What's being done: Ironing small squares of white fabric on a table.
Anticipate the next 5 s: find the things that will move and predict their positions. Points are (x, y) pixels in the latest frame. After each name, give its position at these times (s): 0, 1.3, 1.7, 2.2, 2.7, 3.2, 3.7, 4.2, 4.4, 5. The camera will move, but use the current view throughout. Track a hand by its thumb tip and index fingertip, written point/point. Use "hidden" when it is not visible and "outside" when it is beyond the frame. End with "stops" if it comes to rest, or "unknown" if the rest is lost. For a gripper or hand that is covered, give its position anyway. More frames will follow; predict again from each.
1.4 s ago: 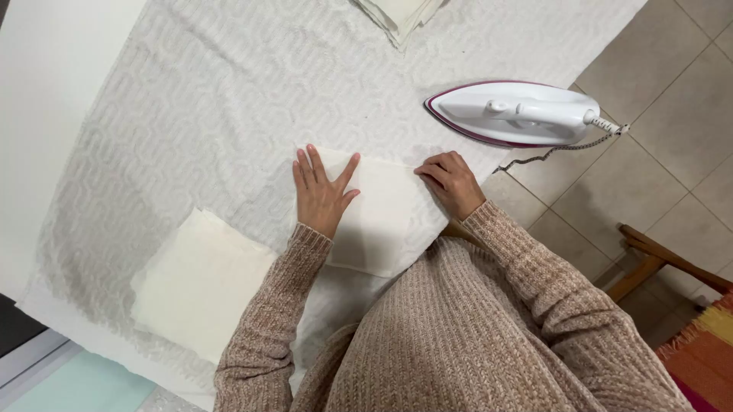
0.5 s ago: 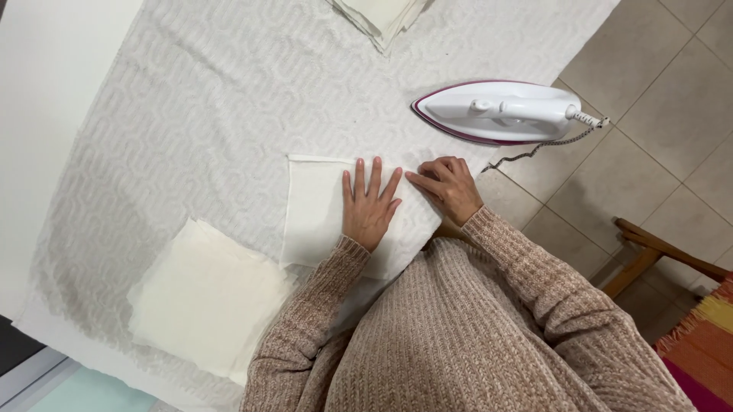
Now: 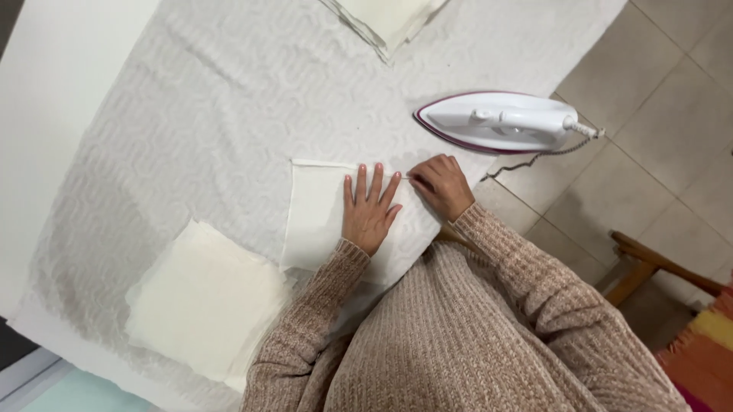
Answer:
white and purple iron: (496, 121) (473, 190) (446, 180) (397, 170) (384, 170) (362, 168) (330, 166) (358, 172) (382, 174) (444, 192)
left hand: (401, 203)/(399, 173) (404, 200)/(401, 170) (382, 195)/(364, 164) (303, 179)/(298, 163) (299, 160)/(283, 162) (290, 157)/(280, 162) (253, 167)/(249, 151) (295, 181)/(283, 154) (303, 180)/(286, 155) (308, 180)/(289, 155)
right hand: (408, 181)/(409, 174) (472, 201)/(486, 185) (440, 193)/(457, 178) (391, 184)/(412, 167) (381, 183)/(404, 166) (361, 180)/(383, 163) (326, 174)/(348, 157) (359, 177)/(378, 160) (384, 183)/(404, 165) (446, 199)/(467, 185)

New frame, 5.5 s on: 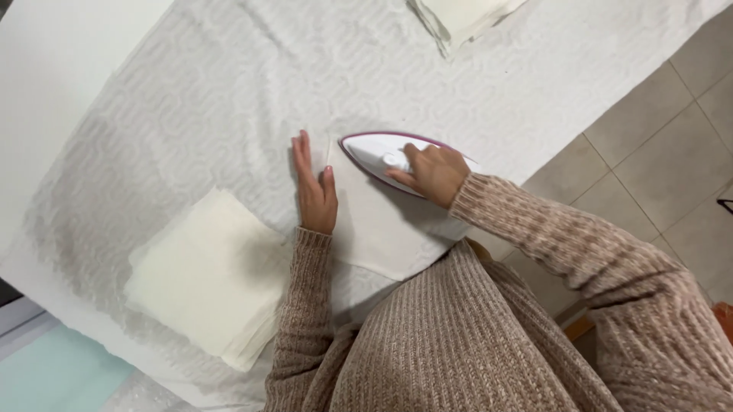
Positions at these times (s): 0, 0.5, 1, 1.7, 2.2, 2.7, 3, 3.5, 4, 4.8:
white and purple iron: (401, 162) (392, 159) (502, 148) (502, 148) (502, 148) (443, 121) (470, 127) (478, 124) stops
white fabric square: (376, 213) (375, 213) (383, 218) (373, 45) outside outside stops
white fabric square: (206, 275) (206, 275) (206, 275) (206, 275) (206, 275) (206, 275) (206, 275) (206, 275) (195, 298) (325, 225)
left hand: (328, 166)/(296, 139) (333, 162)/(323, 165) (362, 175)/(365, 170) outside outside (353, 179)/(355, 175) (282, 269)/(274, 264) (288, 276)/(281, 272) (287, 274)/(277, 270) (265, 148)/(266, 152)
right hand: (389, 172)/(409, 158) (376, 166)/(398, 150) (395, 168)/(398, 112) outside outside (488, 136)/(480, 91) (512, 133)/(505, 90) (292, 277)/(286, 275) (291, 265)/(289, 261) (467, 159)/(473, 157)

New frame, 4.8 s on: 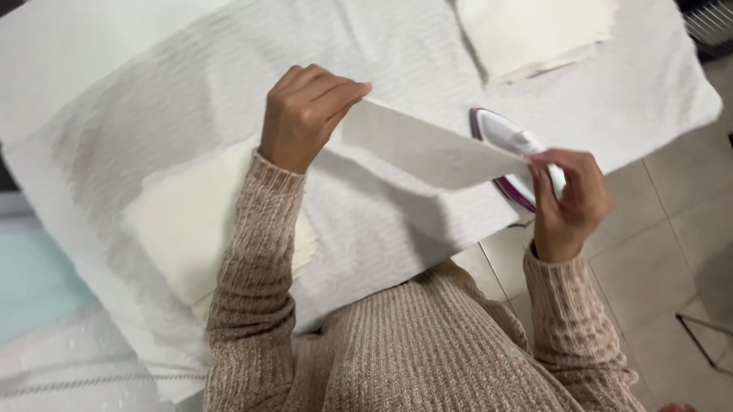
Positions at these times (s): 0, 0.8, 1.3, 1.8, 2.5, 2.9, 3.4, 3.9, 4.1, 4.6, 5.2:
white and purple iron: (515, 154) (515, 154) (500, 163) (392, 162) (359, 178) (344, 174) (366, 194) (399, 151) (385, 131) (399, 141) (428, 172)
white fabric square: (429, 147) (409, 158) (399, 168) (393, 166) stops
left hand: (362, 88)/(363, 91) (327, 157)/(334, 152) (341, 165)/(331, 160) (314, 169)/(295, 151) (298, 187)/(278, 163) (297, 185)/(278, 161) (296, 181)/(275, 159) (354, 168)/(332, 146) (354, 173)/(332, 148) (351, 175)/(330, 152) (348, 172)/(325, 147)
right hand: (530, 157)/(540, 153) (410, 236)/(411, 233) (505, 164)/(517, 170) (387, 171)/(406, 157) (356, 190)/(376, 175) (341, 185)/(361, 171) (367, 207)/(385, 197) (392, 152)/(415, 153) (380, 129)/(401, 133) (387, 143)/(410, 143) (421, 174)/(443, 174)

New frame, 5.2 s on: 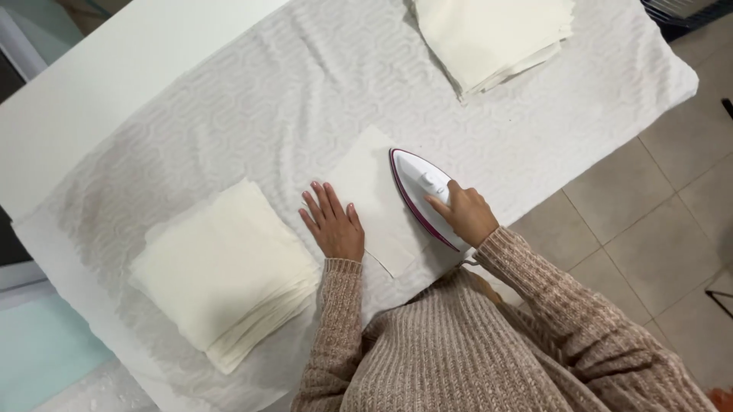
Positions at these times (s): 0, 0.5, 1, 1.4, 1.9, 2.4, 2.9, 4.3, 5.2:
white and purple iron: (429, 197) (393, 222) (424, 224) (484, 213) (545, 173) stops
white fabric square: (384, 204) (384, 204) (384, 204) (384, 204) (402, 202) (390, 207) (411, 249) (421, 214) (417, 219)
left hand: (353, 202)/(327, 183) (340, 234)/(308, 217) (371, 235)/(346, 214) (385, 182)/(361, 152) (393, 153)/(388, 144) (337, 198)/(322, 189) (348, 263)/(340, 255) (385, 155)/(390, 152) (458, 179)/(465, 181)
right hand: (424, 196)/(447, 191) (391, 233)/(409, 224) (423, 234)/(442, 225) (478, 217)/(497, 219) (445, 166)/(456, 132) (373, 155)/(381, 134) (476, 236)/(475, 232) (478, 180)/(476, 185) (478, 196)/(475, 194)

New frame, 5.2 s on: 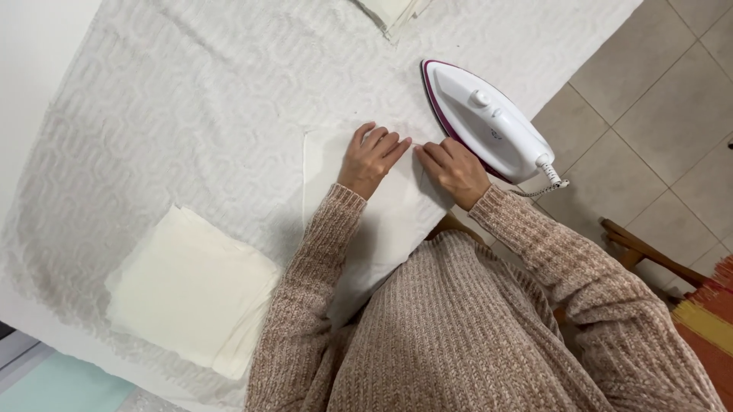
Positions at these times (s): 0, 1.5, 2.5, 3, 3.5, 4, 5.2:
white and purple iron: (484, 121) (493, 160) (444, 147) (433, 144) (395, 139) (358, 135) (457, 163)
left hand: (398, 140)/(407, 139) (397, 140)/(408, 140) (337, 136)/(338, 133) (298, 136)/(300, 135) (298, 130)/(299, 133) (260, 152)/(258, 120) (310, 160)/(291, 132)
right hand: (425, 154)/(422, 151) (486, 174)/(505, 158) (432, 166)/(456, 148) (421, 161)/(444, 145) (384, 157)/(408, 139) (345, 148)/(367, 128) (443, 168)/(466, 156)

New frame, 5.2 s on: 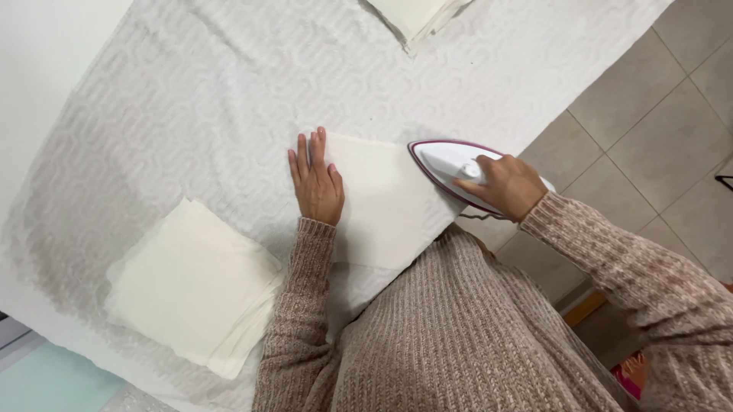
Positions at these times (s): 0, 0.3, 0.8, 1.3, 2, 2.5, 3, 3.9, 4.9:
white and purple iron: (473, 176) (492, 179) (386, 144) (428, 146) (509, 129) stops
white fabric square: (369, 203) (369, 203) (369, 203) (373, 196) (386, 218) (331, 210) (316, 207) (315, 215) (315, 215)
left hand: (331, 163)/(317, 134) (332, 165)/(317, 135) (321, 180)/(277, 160) (330, 153)/(312, 144) (345, 236)/(343, 226) (256, 205)/(252, 201) (318, 260)/(294, 245) (399, 232)/(396, 222) (391, 230)/(399, 226)
right hand: (459, 180)/(481, 171) (478, 187)/(500, 172) (367, 156)/(390, 137) (415, 153)/(436, 138) (436, 199)/(419, 182) (332, 146)/(324, 135) (382, 225)/(377, 223) (410, 212)/(406, 212) (426, 171)/(426, 162)

